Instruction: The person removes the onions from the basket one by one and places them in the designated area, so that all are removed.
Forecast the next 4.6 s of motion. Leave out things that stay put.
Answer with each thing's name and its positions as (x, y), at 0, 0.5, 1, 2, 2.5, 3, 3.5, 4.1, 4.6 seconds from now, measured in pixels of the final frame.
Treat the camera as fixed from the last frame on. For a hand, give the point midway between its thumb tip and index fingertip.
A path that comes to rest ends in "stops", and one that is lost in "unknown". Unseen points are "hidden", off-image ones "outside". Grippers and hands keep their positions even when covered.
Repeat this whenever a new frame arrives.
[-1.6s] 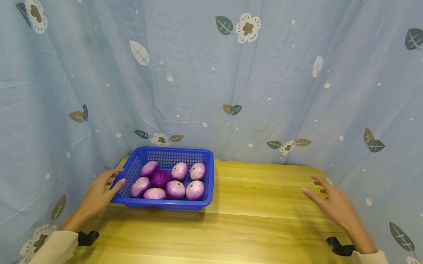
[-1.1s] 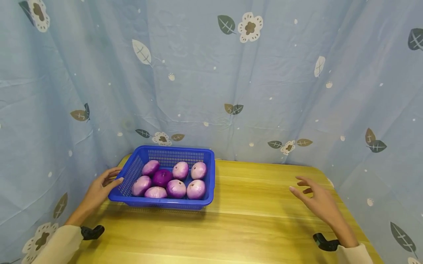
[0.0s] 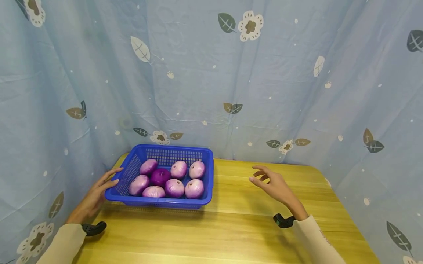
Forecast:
purple onion: (194, 188) (194, 188) (194, 188) (191, 189) (190, 191) (192, 178) (208, 165) (228, 165) (238, 168)
right hand: (249, 174) (220, 171) (195, 178) (187, 193) (186, 193) (185, 179) (202, 166) (223, 162) (232, 164)

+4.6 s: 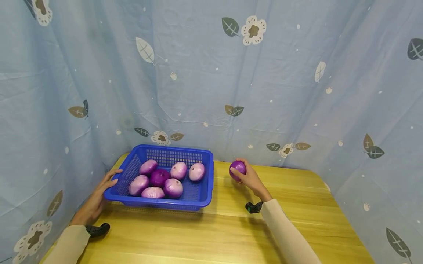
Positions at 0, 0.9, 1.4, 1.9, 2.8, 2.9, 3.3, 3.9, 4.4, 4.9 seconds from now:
right hand: (232, 166) (237, 170) (236, 173) (235, 174) (238, 169) (238, 167) (236, 159) (215, 152) (191, 152) (172, 154)

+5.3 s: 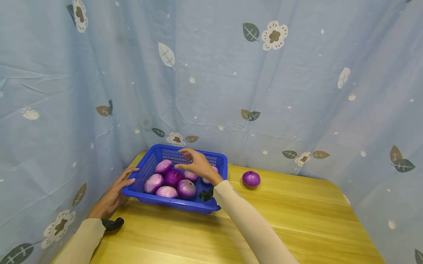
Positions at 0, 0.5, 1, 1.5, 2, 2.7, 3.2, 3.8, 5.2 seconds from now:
dark purple onion: (173, 177) (173, 177) (173, 177) (173, 179) (171, 177) (175, 172) (182, 166) (193, 161) (228, 158)
right hand: (174, 160) (169, 169) (169, 177) (168, 179) (167, 177) (170, 172) (176, 166) (188, 161) (225, 158)

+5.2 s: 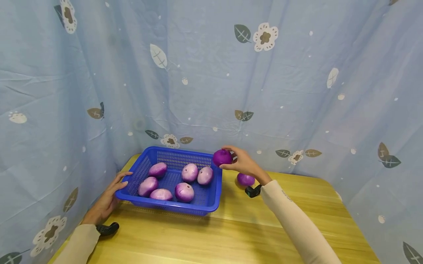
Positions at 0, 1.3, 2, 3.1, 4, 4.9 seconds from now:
dark purple onion: (223, 158) (257, 164) (268, 173) (268, 180) stops
right hand: (219, 158) (253, 164) (265, 173) (265, 179) (266, 173) (242, 157)

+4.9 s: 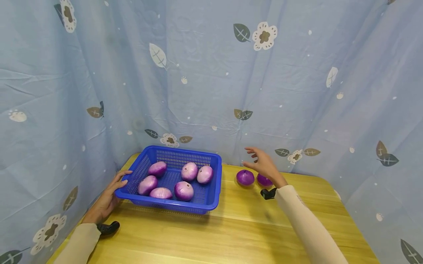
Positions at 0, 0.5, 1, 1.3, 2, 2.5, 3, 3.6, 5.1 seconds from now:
purple onion: (189, 172) (189, 172) (189, 172) (189, 172) (188, 172) (182, 173) (179, 171) (177, 174) (190, 162)
right hand: (241, 156) (222, 153) (201, 156) (192, 160) (184, 170) (179, 170) (177, 168) (172, 172) (186, 163)

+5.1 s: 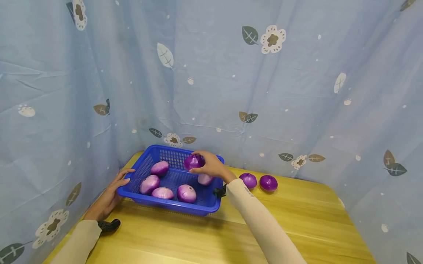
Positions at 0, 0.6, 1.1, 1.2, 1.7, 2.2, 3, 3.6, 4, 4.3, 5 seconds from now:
purple onion: (194, 163) (210, 158) (230, 159) (235, 160) (251, 162) (266, 164) (289, 176) (295, 185) (295, 188) stops
right hand: (189, 163) (206, 158) (226, 159) (231, 159) (247, 161) (262, 164) (286, 175) (293, 184) (292, 187) (291, 187) (291, 181)

